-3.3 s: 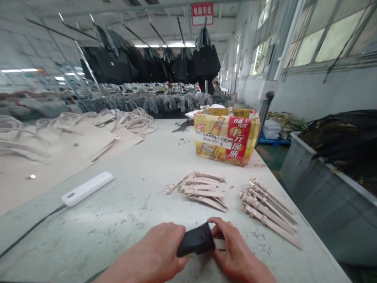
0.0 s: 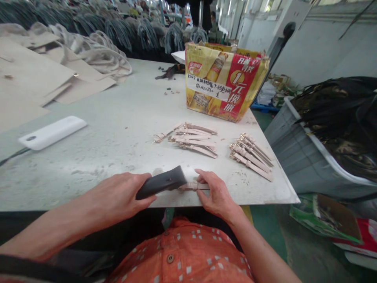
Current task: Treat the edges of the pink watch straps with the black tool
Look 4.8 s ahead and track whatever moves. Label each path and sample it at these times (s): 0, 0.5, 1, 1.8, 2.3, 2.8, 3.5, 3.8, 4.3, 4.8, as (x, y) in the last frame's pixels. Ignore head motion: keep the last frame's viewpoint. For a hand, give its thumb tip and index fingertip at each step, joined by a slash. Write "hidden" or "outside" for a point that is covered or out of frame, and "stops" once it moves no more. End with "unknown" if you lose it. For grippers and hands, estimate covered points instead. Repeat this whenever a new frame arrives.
black handheld trimmer tool: (161, 182) (183, 184) (173, 190) (176, 184) (150, 184) (146, 189) (145, 194) (149, 196) (158, 190) (157, 189)
pink strap with buckle: (199, 186) (206, 186) (202, 187) (203, 184) (234, 156) hidden hidden hidden hidden hidden
pink strap with buckle: hidden hidden hidden hidden hidden (208, 146) (183, 175) (186, 184) (189, 186) (189, 186)
left hand: (153, 199)/(148, 197) (168, 198)/(165, 195) (160, 203)/(157, 203) (167, 193)/(164, 194) (145, 192)/(141, 196) (139, 197)/(137, 202) (141, 204)/(137, 206) (144, 208)/(137, 211) (148, 203)/(146, 209) (148, 201)/(145, 205)
right hand: (198, 193)/(189, 172) (200, 193)/(192, 169) (199, 193)/(190, 172) (197, 191)/(188, 171) (232, 159)/(229, 151) (206, 150)/(204, 145) (185, 178)/(180, 175) (182, 187)/(181, 187) (185, 190)/(181, 190) (189, 191)/(187, 192)

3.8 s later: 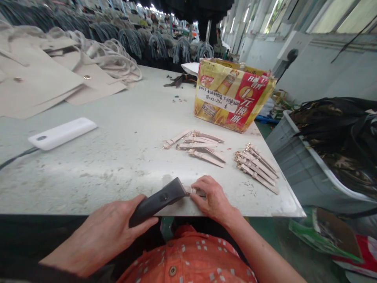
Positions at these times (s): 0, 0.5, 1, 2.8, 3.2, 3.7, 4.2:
black handheld trimmer tool: (157, 202) (167, 196) (166, 196) (158, 188) (180, 189) (152, 192) (154, 203)
pink strap with buckle: (193, 192) (196, 194) (196, 194) (196, 192) (204, 191) (191, 195) (192, 195)
left hand: (154, 214)/(144, 217) (158, 210)/(154, 216) (157, 208)/(153, 212) (154, 201)/(147, 204) (169, 199)/(166, 198) (145, 204)/(138, 209) (145, 215)/(143, 218)
right hand: (189, 194)/(188, 194) (192, 197)/(188, 198) (196, 198)/(193, 200) (199, 197)/(195, 194) (198, 195)/(195, 192) (198, 193)/(194, 198) (192, 199)/(188, 202)

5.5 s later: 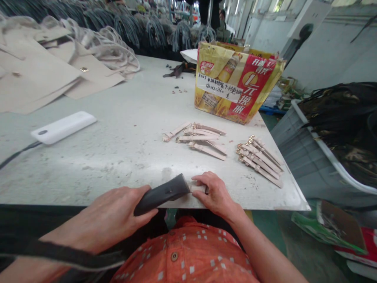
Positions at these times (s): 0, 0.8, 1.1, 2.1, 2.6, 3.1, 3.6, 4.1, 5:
black handheld trimmer tool: (161, 195) (167, 194) (163, 174) hidden hidden (142, 191) (157, 194) (163, 195) (176, 183)
pink strap with buckle: hidden hidden hidden hidden (190, 140) (186, 169) (191, 187) (198, 186) (202, 182)
left hand: (154, 206)/(149, 207) (157, 206)/(152, 210) (158, 188)/(152, 189) unknown
right hand: (193, 193)/(187, 183) (196, 194)/(187, 179) (197, 191)/(188, 179) (182, 216)/(177, 191) (172, 143)/(175, 131) (184, 169)/(181, 167) (187, 189)/(181, 189) (192, 193)/(186, 179) (194, 192)/(188, 172)

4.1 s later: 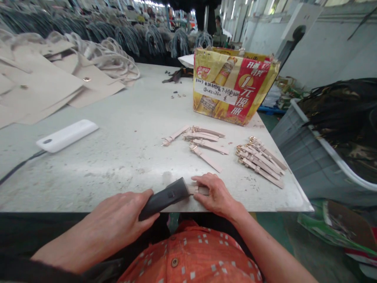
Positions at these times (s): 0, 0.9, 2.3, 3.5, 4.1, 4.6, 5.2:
black handheld trimmer tool: (164, 199) (177, 186) (154, 198) (150, 199) (152, 200) (156, 200) (157, 200)
pink strap with buckle: (199, 189) (203, 185) (198, 189) (196, 193) (192, 191) (206, 204) (208, 206)
left hand: (153, 212)/(148, 213) (166, 199)/(162, 200) (145, 211)/(143, 213) (144, 214)/(139, 218) (145, 217)/(140, 220) (149, 218)/(143, 221) (150, 218)/(144, 221)
right hand: (193, 197)/(186, 182) (195, 195)/(189, 175) (193, 194)/(190, 192) (185, 196)/(183, 195) (190, 191)/(187, 193) (191, 190)/(191, 191) (190, 187)/(189, 194)

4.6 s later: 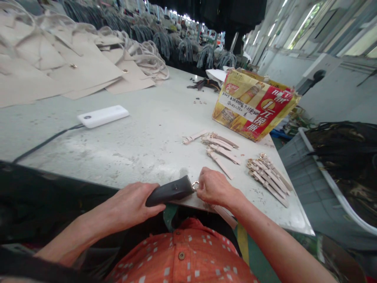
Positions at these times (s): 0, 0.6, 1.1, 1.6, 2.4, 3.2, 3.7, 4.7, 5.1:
black handheld trimmer tool: (170, 191) (170, 191) (168, 191) (166, 194) (173, 184) (171, 189) (170, 191) (178, 209) (184, 202)
pink strap with buckle: (213, 205) (215, 208) (214, 209) (211, 206) (207, 207) (199, 192) (201, 192) (203, 198) (208, 200)
left hand: (162, 205)/(155, 207) (163, 205)/(156, 207) (163, 206)/(156, 207) (161, 206)/(154, 209) (166, 198)/(159, 196) (163, 203)/(157, 203) (163, 204)/(157, 204) (171, 223)/(165, 225) (177, 216)/(171, 220)
right hand: (202, 189)/(200, 190) (201, 186)/(198, 193) (197, 191)/(196, 195) (196, 187)/(189, 191) (197, 197)/(190, 184) (200, 190)/(198, 195) (198, 190)/(198, 194) (203, 208)/(198, 189) (204, 207)/(197, 188)

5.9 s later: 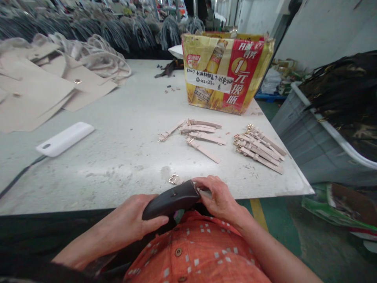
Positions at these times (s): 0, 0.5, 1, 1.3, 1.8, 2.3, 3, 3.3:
black handheld trimmer tool: (171, 201) (152, 218) (166, 204) (150, 197) (155, 193) (158, 188) stops
pink strap with buckle: (200, 191) (193, 191) (201, 192) (200, 186) (203, 183) (200, 184) (199, 182) (198, 180)
left hand: (166, 217)/(163, 220) (151, 235)/(149, 237) (160, 220)/(159, 221) (147, 209)/(141, 215) (150, 206)/(144, 213) (150, 204)/(147, 206) (155, 202)/(149, 207) (154, 200)/(149, 206)
right hand: (198, 196)/(187, 185) (198, 199)/(186, 185) (202, 196)/(189, 185) (211, 189)/(195, 184) (207, 188)/(201, 184) (207, 187)/(198, 183) (194, 187)/(190, 182) (190, 185)/(191, 183)

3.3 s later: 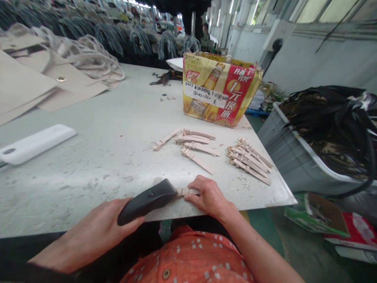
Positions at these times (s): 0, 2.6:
pink strap with buckle: (192, 192) (253, 158)
right hand: (183, 197)/(185, 196) (246, 159)/(254, 162)

